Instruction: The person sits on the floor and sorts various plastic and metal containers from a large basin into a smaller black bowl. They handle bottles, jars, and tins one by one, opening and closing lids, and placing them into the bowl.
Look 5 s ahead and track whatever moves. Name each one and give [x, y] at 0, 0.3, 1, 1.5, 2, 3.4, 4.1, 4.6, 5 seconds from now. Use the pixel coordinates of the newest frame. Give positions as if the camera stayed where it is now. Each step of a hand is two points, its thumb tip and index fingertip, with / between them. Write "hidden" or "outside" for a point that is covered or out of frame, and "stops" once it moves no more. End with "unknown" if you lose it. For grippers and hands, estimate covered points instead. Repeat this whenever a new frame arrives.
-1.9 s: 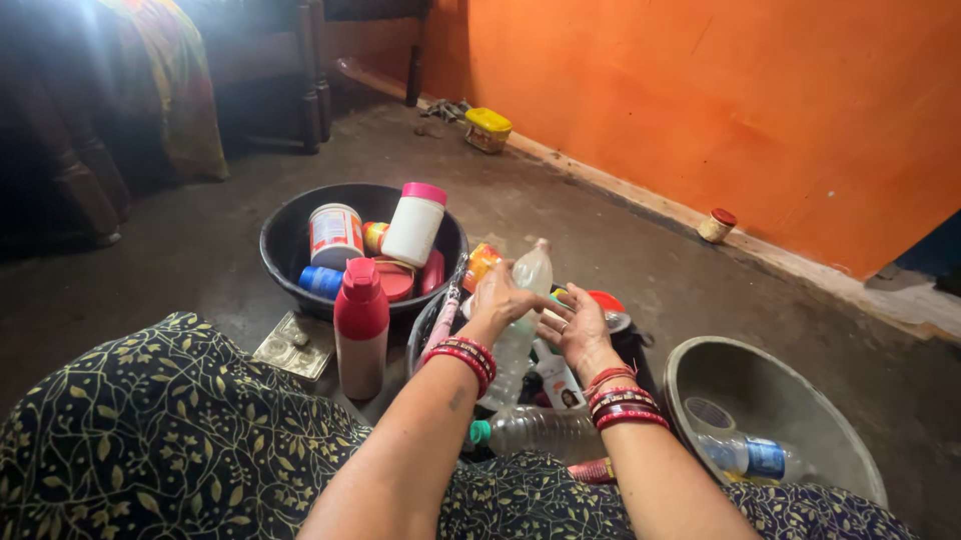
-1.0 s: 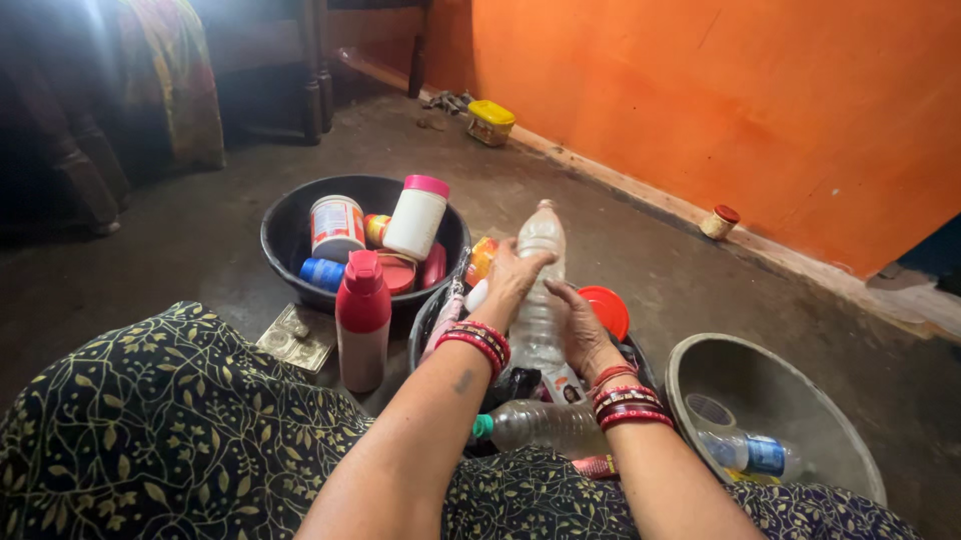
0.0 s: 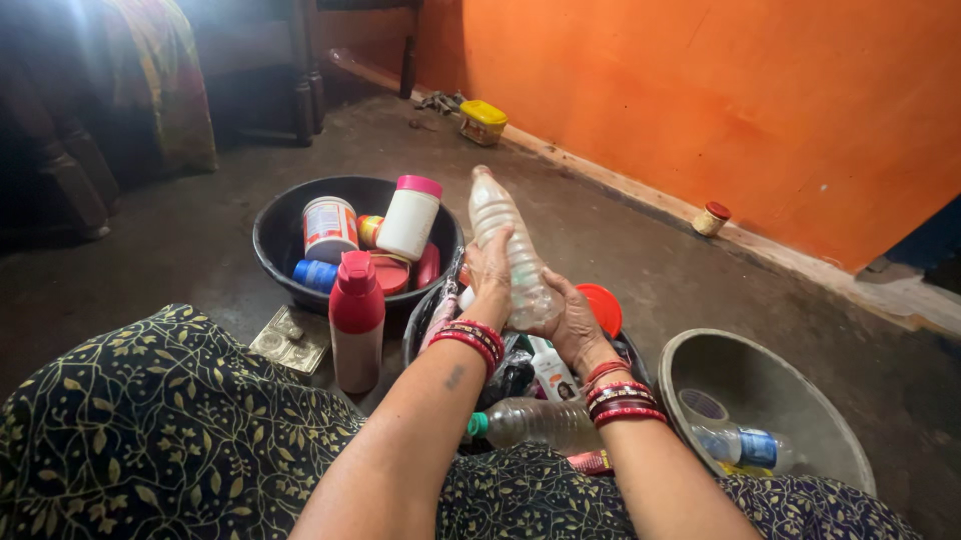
clear ribbed capless plastic bottle: [508, 252] [510, 238] [541, 233] [592, 214] [624, 225] [794, 336] [788, 429] stops
left hand: [510, 228]/[483, 239] [503, 218]/[486, 226] [524, 188]/[501, 193] [587, 199]/[575, 201] [627, 208]/[601, 217] [799, 309]/[771, 323] [743, 307]/[721, 325] [651, 260]/[645, 284] [584, 252]/[584, 274]
right hand: [548, 272]/[527, 270] [564, 261]/[544, 258] [610, 263]/[584, 254] [655, 267]/[615, 247] [701, 281]/[663, 253] [810, 422]/[780, 386] [777, 421]/[733, 389] [717, 318]/[675, 305] [660, 295]/[638, 301]

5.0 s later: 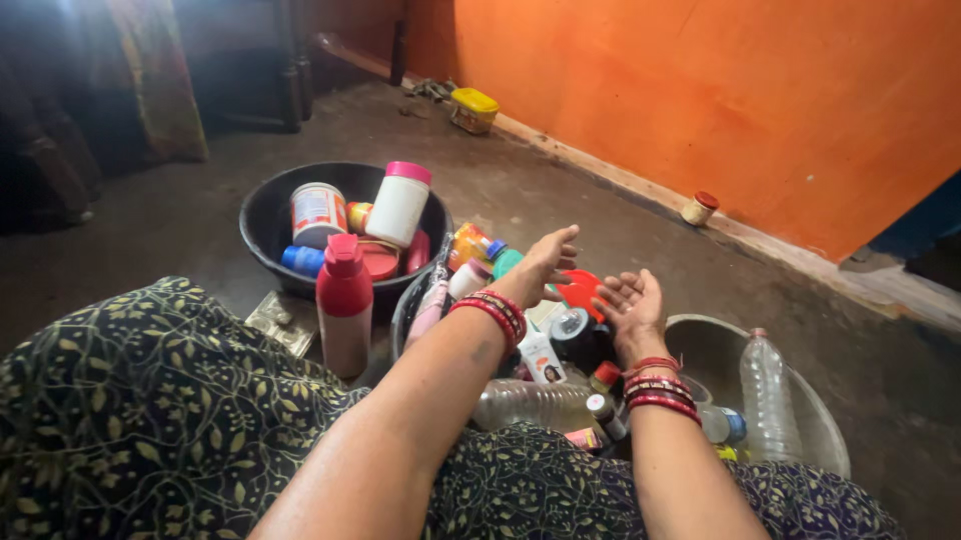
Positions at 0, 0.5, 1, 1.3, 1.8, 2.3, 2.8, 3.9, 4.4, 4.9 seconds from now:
black flask with silver top: [578, 336] [571, 332] [576, 321] [596, 296] [558, 232] [502, 204] [473, 190] [399, 141] [393, 149] [397, 173]
left hand: [573, 230]/[574, 253] [540, 241]/[544, 262] [544, 241]/[549, 262] [547, 247]/[552, 269] [533, 229]/[544, 250] [479, 203]/[490, 215] [454, 196]/[465, 210] [386, 171]/[398, 186] [388, 165]/[398, 180] [404, 172]/[411, 185]
right hand: [647, 273]/[625, 279] [574, 357]/[578, 315] [577, 349]/[591, 307] [584, 301]/[616, 265] [559, 222]/[578, 196] [503, 196]/[527, 170] [473, 197]/[495, 171] [400, 175]/[417, 153] [403, 200]/[409, 177] [405, 211]/[417, 194]

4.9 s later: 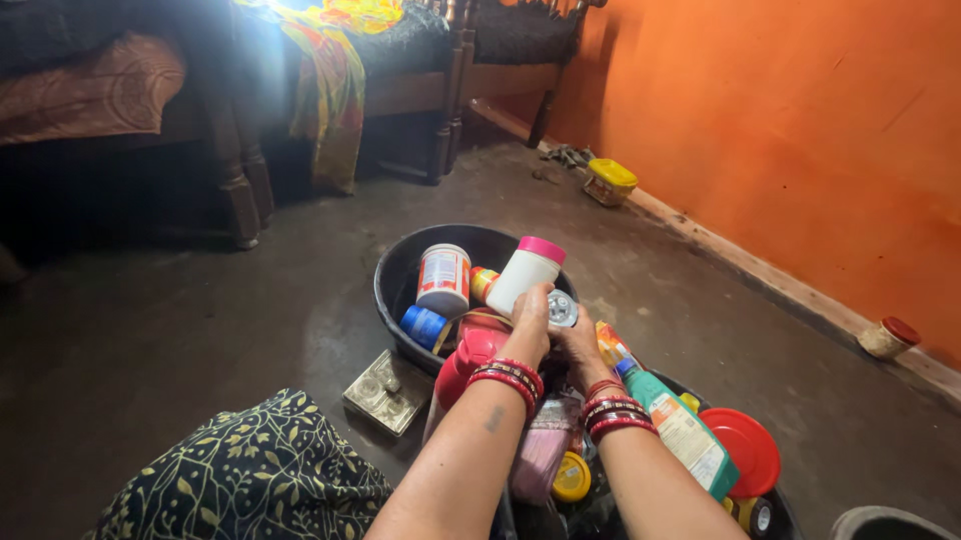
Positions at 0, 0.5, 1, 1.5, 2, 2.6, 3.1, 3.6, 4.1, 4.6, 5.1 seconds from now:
black flask with silver top: [559, 316] [550, 324] [541, 334] [540, 336] [547, 338] [546, 342] [533, 351] [524, 352] [516, 355] [505, 360] [504, 372]
left hand: [548, 282]/[551, 292] [548, 320]/[539, 316] [521, 320]/[524, 317] [522, 335]/[519, 322] [526, 336]/[518, 326] [541, 343]/[526, 341] [542, 353]/[526, 358] [519, 355]/[502, 360] [514, 359]/[495, 364] [519, 363]/[500, 367] [537, 364]/[515, 363]
right hand: [542, 326]/[557, 305] [550, 313]/[554, 313] [545, 317]/[547, 311] [544, 325]/[558, 309] [551, 332]/[578, 312] [620, 410]/[670, 365] [641, 476]/[689, 409] [635, 475]/[685, 408] [634, 465]/[691, 407] [642, 450]/[709, 401] [673, 428]/[735, 389]

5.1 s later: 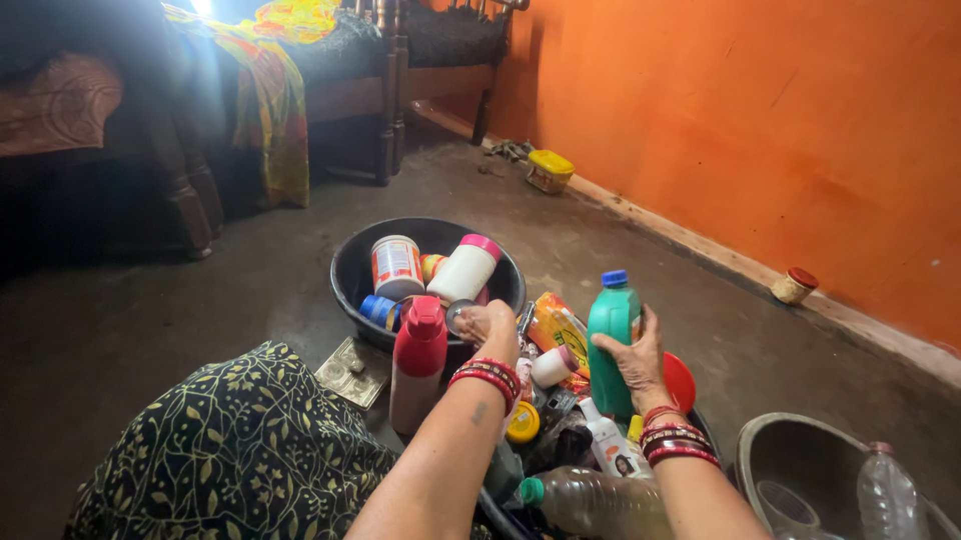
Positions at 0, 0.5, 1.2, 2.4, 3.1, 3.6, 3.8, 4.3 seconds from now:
green bottle with blue cap: [614, 345] [615, 311] [611, 318] [580, 295] [554, 291] [586, 287] [592, 290] [653, 310]
left hand: [488, 310]/[470, 313] [582, 298]/[598, 319] [583, 315]/[577, 317] [565, 315]/[561, 301] [526, 284]/[522, 263] [546, 291]/[545, 276] [558, 294]/[553, 279] [607, 309]/[597, 291]
right hand: [595, 338]/[641, 304] [643, 300]/[620, 289] [642, 315]/[640, 302] [614, 300]/[598, 296] [569, 304]/[583, 290] [599, 297]/[616, 294] [606, 297]/[624, 296] [673, 312]/[675, 314]

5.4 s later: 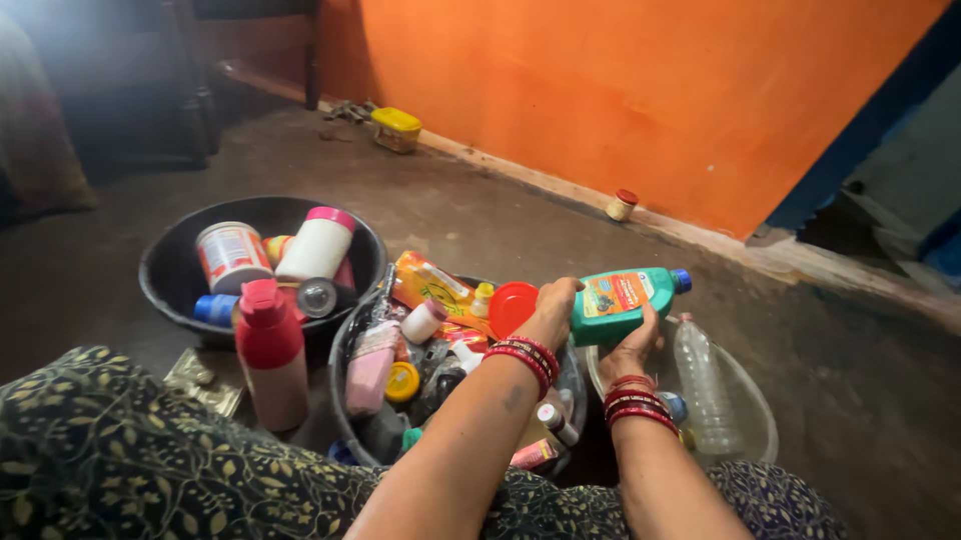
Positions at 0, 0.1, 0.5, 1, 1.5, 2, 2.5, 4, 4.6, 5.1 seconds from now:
green bottle with blue cap: [625, 303] [634, 306] [669, 337] [653, 354] [630, 364] stops
small white bottle with a face on its label: [466, 355] [466, 355] [466, 355] [466, 355] [466, 355] [466, 355] [466, 355] [487, 299] [481, 279] [480, 268]
left hand: [579, 284]/[574, 293] [588, 283]/[589, 292] [629, 301]/[639, 320] [630, 310]/[625, 336] [604, 305]/[603, 328] [530, 264]/[532, 286] [436, 261]/[452, 276] [455, 291]/[456, 298] [467, 285]/[472, 281] [468, 273]/[466, 268]
right hand: [654, 300]/[650, 304] [663, 304]/[662, 302] [694, 325]/[699, 347] [655, 347]/[691, 357] [637, 342]/[665, 347] [603, 325]/[630, 327] [525, 300]/[532, 298] [494, 274]/[495, 276] [508, 248]/[495, 245] [503, 235]/[493, 239]

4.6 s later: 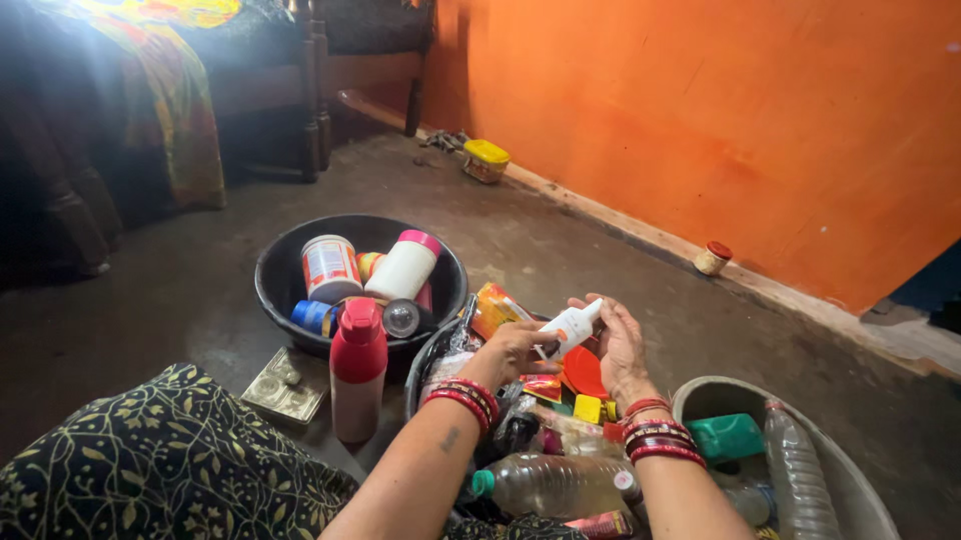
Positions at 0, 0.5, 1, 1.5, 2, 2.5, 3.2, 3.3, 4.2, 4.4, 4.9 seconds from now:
small white bottle with a face on its label: [569, 328] [569, 318] [524, 301] [484, 291] [463, 285] [459, 287] [435, 296] stops
left hand: [557, 335]/[561, 330] [560, 323]/[557, 317] [513, 308]/[507, 292] [450, 282]/[461, 284] [427, 281]/[452, 286] [412, 271]/[444, 285] [401, 278]/[425, 291] [403, 277]/[432, 291] [460, 280]/[494, 293] stops
right hand: [608, 304]/[593, 298] [604, 289]/[592, 291] [538, 290]/[538, 277] [507, 274]/[506, 269] [481, 274]/[480, 272] [473, 277]/[472, 277] [458, 300]/[457, 289] [457, 299]/[457, 291] [568, 329]/[567, 322] [567, 346]/[566, 341] [503, 347]/[504, 323]

